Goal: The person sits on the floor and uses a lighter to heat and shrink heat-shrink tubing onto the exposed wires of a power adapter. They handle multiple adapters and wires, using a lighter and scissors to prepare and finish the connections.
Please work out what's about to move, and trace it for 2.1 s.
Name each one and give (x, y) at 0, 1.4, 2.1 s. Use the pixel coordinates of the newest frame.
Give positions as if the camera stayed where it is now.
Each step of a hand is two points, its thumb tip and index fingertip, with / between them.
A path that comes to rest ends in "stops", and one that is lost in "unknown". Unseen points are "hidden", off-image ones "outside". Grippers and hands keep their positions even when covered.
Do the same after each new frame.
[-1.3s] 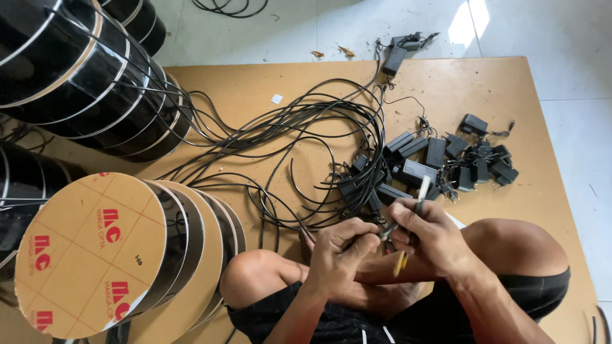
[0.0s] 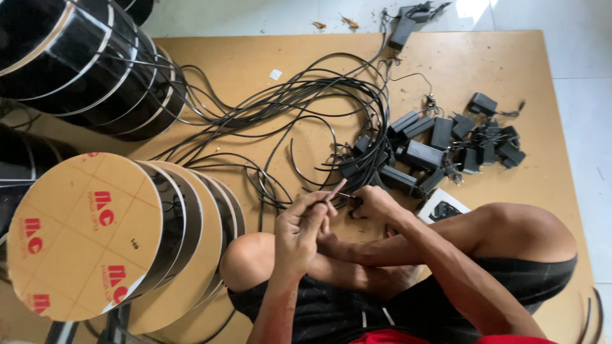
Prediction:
black adapter cable with exposed red wire end: (334, 193) (343, 180) (334, 182)
left hand: (322, 205)/(331, 193) (337, 187)/(338, 181) (331, 187)/(328, 185)
right hand: (351, 214)/(354, 203) (357, 176)/(351, 161) (389, 212)/(394, 211)

